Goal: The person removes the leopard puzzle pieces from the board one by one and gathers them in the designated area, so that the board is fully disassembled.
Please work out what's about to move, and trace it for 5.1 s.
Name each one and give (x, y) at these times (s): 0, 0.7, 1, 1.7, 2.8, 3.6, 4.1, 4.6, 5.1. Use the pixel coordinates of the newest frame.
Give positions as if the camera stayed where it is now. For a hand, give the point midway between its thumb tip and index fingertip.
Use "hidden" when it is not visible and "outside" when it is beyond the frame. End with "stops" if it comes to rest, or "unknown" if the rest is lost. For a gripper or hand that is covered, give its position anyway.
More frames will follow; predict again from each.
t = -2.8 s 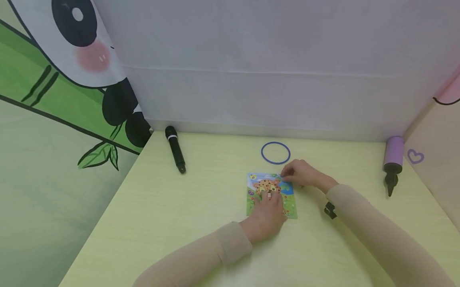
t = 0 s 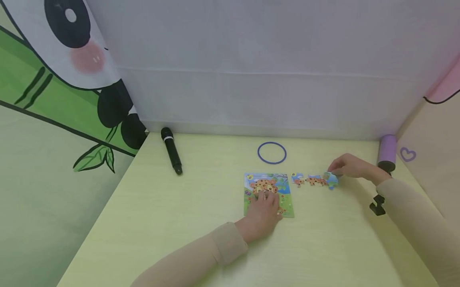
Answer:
left hand: (273, 204) (273, 205) (272, 206) (267, 211) (273, 218) stops
right hand: (322, 172) (323, 174) (323, 174) (311, 170) (260, 179) (248, 184) (244, 189) stops

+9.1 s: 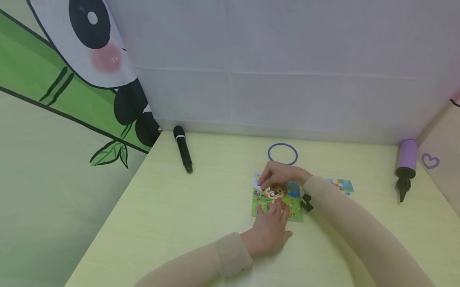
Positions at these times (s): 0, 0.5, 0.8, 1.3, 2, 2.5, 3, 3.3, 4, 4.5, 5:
green edge puzzle piece with leopard cheek: (264, 192) (275, 186) (294, 183) (312, 193) (313, 198) (313, 198) stops
right hand: (253, 187) (263, 178) (283, 176) (299, 186) (299, 191) (300, 190) (296, 188) (291, 188) (277, 186) (271, 185) (270, 186)

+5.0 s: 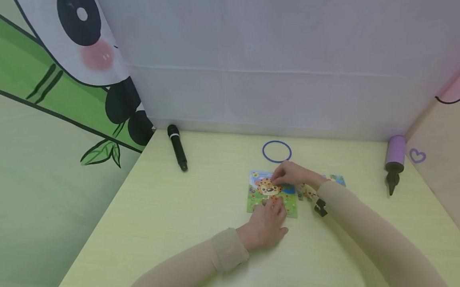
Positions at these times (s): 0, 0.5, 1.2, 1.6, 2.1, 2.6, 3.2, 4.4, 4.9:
leopard face puzzle piece: (272, 192) (271, 193) (270, 194) (272, 193) (279, 189) (300, 191) (316, 201) (321, 202) (320, 204)
right hand: (265, 183) (265, 183) (263, 183) (265, 181) (274, 178) (294, 181) (310, 188) (314, 191) (306, 187)

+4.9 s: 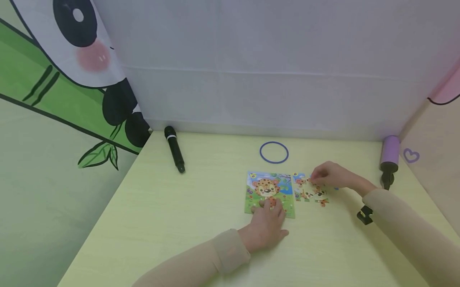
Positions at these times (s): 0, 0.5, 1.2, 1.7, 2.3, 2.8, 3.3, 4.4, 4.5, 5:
blue and green edge puzzle piece: (286, 195) (286, 195) (286, 195) (286, 195) (286, 195) (286, 195) (286, 195) (286, 194) (286, 192) (299, 183)
right hand: (305, 182) (293, 184) (277, 183) (272, 186) (271, 187) (271, 188) (272, 187) (273, 186) (273, 182) (288, 174)

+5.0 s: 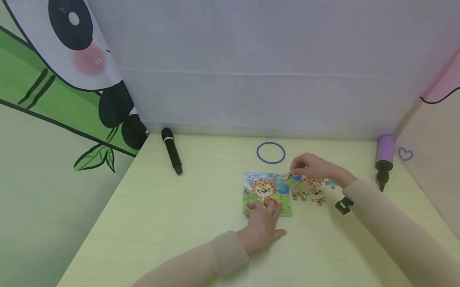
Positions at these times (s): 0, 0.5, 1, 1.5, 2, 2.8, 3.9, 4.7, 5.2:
blue and green edge puzzle piece: (295, 183) (312, 187) (327, 191) (337, 194) (336, 195) (335, 197) (335, 197) hidden hidden
left hand: (277, 217) (277, 216) (277, 216) (277, 216) (277, 216) (276, 217) (275, 226) stops
right hand: (285, 174) (303, 181) (317, 185) (326, 188) (325, 189) (305, 185) (282, 185) (264, 186) (257, 188)

